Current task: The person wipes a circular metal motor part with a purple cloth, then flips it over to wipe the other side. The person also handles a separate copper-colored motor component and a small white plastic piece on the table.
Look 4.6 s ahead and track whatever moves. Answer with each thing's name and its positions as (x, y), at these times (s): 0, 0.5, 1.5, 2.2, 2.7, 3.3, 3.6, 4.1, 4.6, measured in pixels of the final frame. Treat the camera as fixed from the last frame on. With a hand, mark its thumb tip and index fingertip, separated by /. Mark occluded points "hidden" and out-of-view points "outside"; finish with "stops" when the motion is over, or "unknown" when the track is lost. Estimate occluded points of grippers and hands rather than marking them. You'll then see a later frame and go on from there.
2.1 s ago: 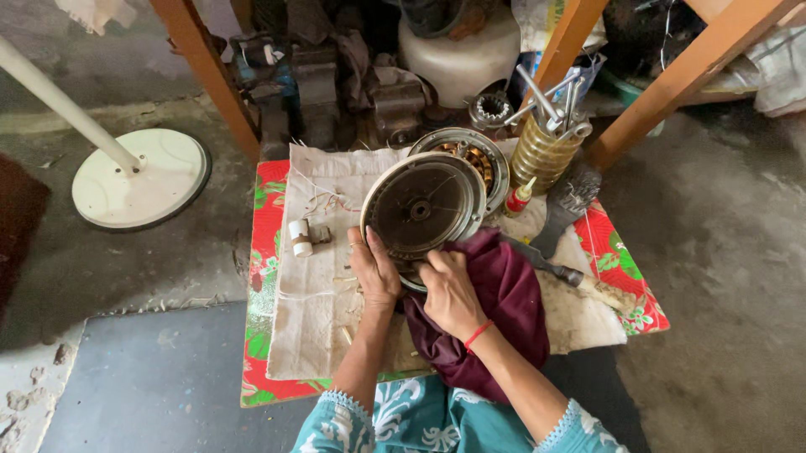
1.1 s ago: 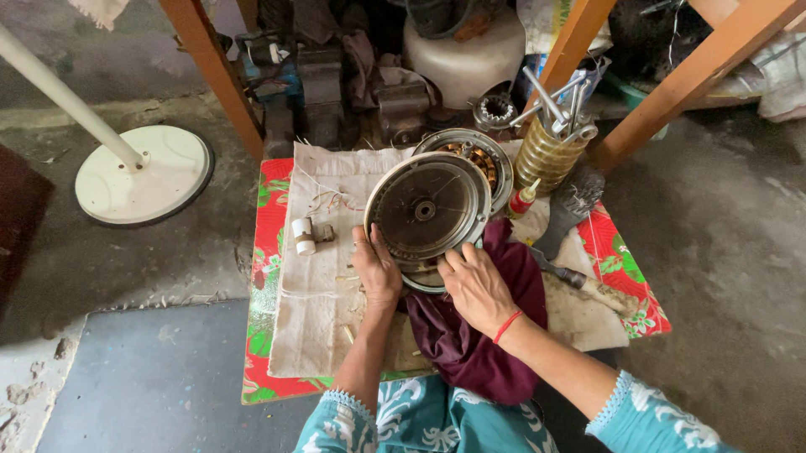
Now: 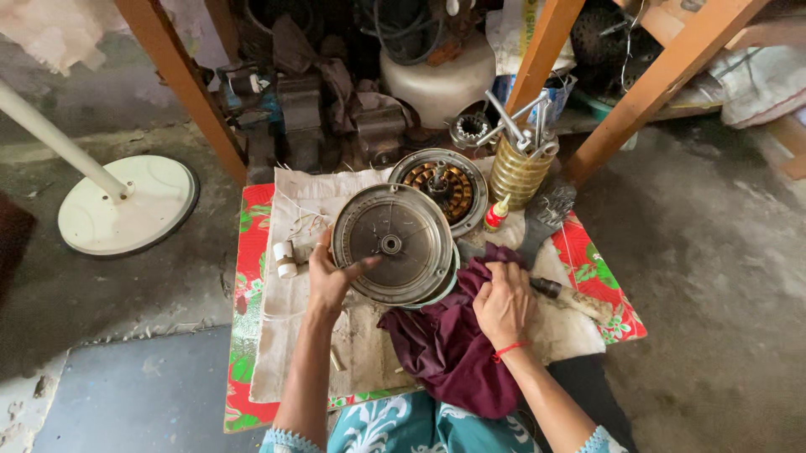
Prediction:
round metal motor cover: (392, 244) (413, 243) (398, 243) (404, 243) (393, 242) stops
left hand: (367, 260)/(342, 225) (384, 259)/(373, 232) (365, 252)/(355, 245) (370, 252)/(360, 243) (362, 250)/(353, 239) (378, 253)/(344, 219) (390, 279)/(342, 239) (379, 279)/(375, 266) (379, 283)/(376, 266)
right hand: (491, 282)/(490, 264) (491, 284)/(488, 268) (476, 274)/(495, 255) (475, 274)/(486, 270) (452, 245)/(449, 236) (447, 252)/(439, 245) (449, 255)/(447, 233) (445, 268)/(444, 249) (442, 240)/(450, 237)

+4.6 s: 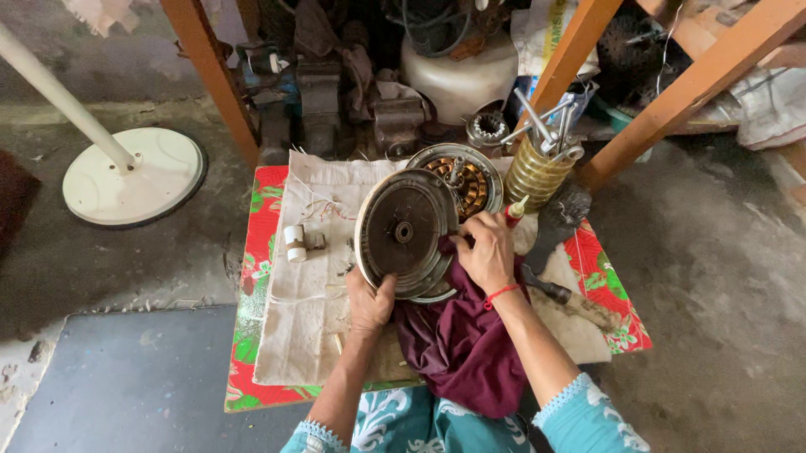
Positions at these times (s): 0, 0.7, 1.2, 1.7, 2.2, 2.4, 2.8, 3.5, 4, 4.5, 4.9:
purple cloth: (461, 337) (463, 339) (463, 338) (465, 336) (466, 340) (471, 333) (479, 330) (480, 331) (474, 330) stops
right hand: (456, 237)/(464, 234) (452, 266)/(448, 240) (444, 290)/(435, 274) (472, 259)/(453, 235) (453, 280)/(443, 278) (508, 269)/(504, 269) (538, 273)/(552, 251) (549, 272)/(545, 274) (471, 239)/(478, 223) (454, 218)/(458, 212) (455, 238)/(449, 209)

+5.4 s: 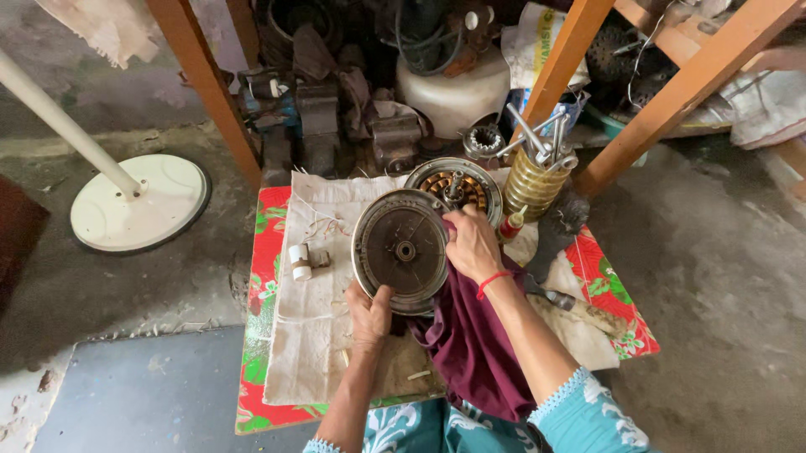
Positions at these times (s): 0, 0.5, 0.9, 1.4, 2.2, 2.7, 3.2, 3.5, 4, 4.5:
purple cloth: (474, 337) (470, 344) (484, 347) (475, 348) (474, 341) (473, 352) (477, 350) (493, 333) (480, 349) (472, 351)
left hand: (385, 288)/(385, 274) (384, 286)/(382, 274) (389, 287)/(385, 278) (387, 285)/(384, 272) (388, 287)/(386, 271) (390, 279)/(382, 267) (369, 271)/(384, 275) (365, 269)/(379, 287) (365, 269)/(382, 273) (372, 266)/(383, 279)
right hand: (454, 232)/(447, 218) (457, 271)/(458, 257) (482, 273)/(469, 269) (459, 280)/(461, 259) (468, 248)/(463, 240) (448, 301)/(448, 294) (431, 290)/(427, 282) (398, 308)/(391, 292) (431, 311)/(423, 308) (449, 317)/(431, 307)

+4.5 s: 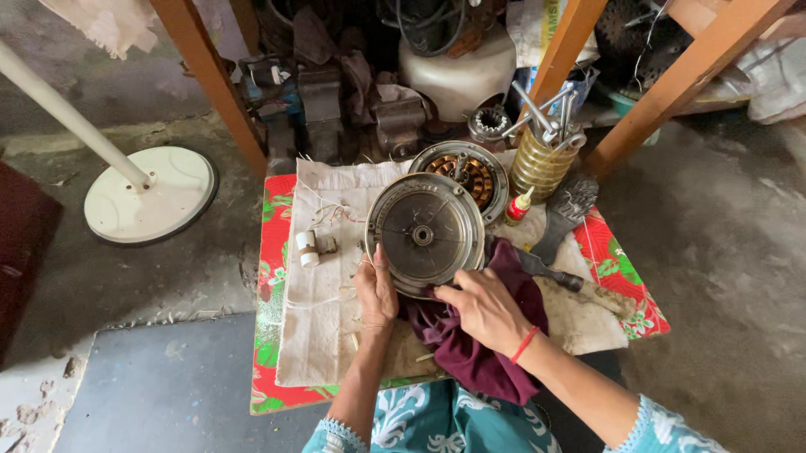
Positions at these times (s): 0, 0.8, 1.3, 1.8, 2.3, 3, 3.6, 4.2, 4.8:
round metal motor cover: (423, 235) (424, 235) (372, 231) (372, 248) (388, 250) (422, 267) (423, 273) (427, 282) (428, 283)
purple cloth: (479, 335) (486, 334) (523, 319) (536, 314) stops
pale blue-green metal ring: (466, 258) (466, 258) (466, 258) (449, 252) (465, 264) (535, 289) (524, 282) (509, 242) (428, 274)
left hand: (378, 251)/(390, 264) (379, 249)/(387, 266) (335, 261)/(351, 245) (325, 260)/(353, 249) (326, 256)/(356, 246) (361, 255)/(386, 253) (360, 253)/(386, 253) (371, 256)/(392, 258) (376, 258)/(392, 249)
right hand: (456, 301)/(437, 291) (450, 296)/(421, 277) (583, 278)/(569, 251) (469, 250)/(489, 247) (494, 260)/(501, 253) (567, 270)/(583, 256) (547, 253)/(563, 251) (577, 203)/(594, 205) (460, 252)/(473, 249)

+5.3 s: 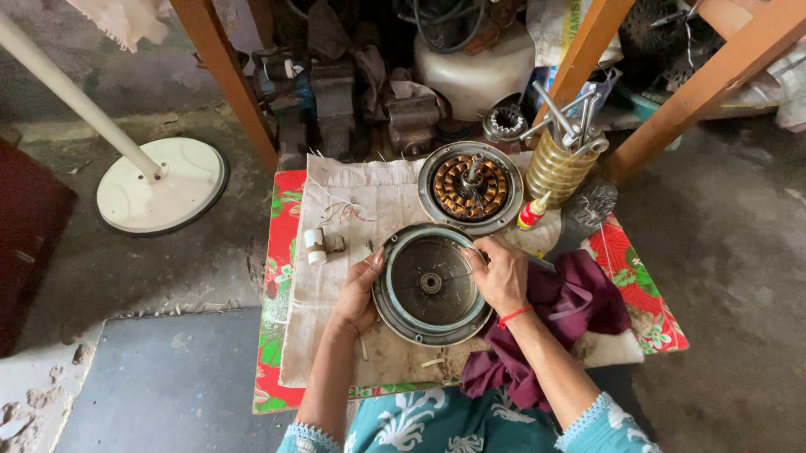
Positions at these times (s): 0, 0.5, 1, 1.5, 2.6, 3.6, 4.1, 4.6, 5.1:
left hand: (380, 258)/(397, 252) (401, 269)/(382, 256) (388, 268)/(388, 254) (392, 268)/(388, 263) (389, 263)/(385, 260) (377, 255)/(373, 259) stops
right hand: (463, 249)/(474, 247) (469, 243)/(486, 256) (467, 255)/(478, 255) (467, 254)/(475, 256) (459, 259)/(476, 257) (467, 248)/(475, 252) (438, 246)/(449, 233) (449, 243)/(461, 243) (404, 244)/(415, 240)

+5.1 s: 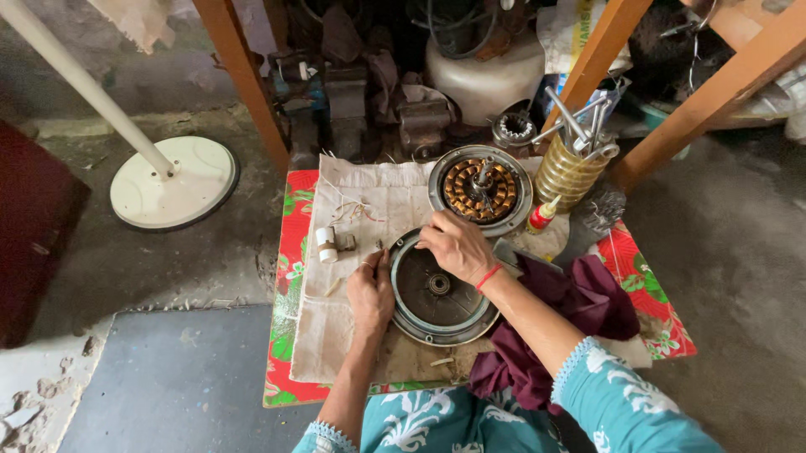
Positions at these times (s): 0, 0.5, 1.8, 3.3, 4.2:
copper-wound stator with shaft: (481, 190) (481, 190) (481, 190) (481, 190) (466, 180)
right hand: (416, 243)/(427, 240) (455, 241)/(468, 237) (445, 237)/(454, 235) (481, 217)/(496, 227) (476, 132)/(477, 135)

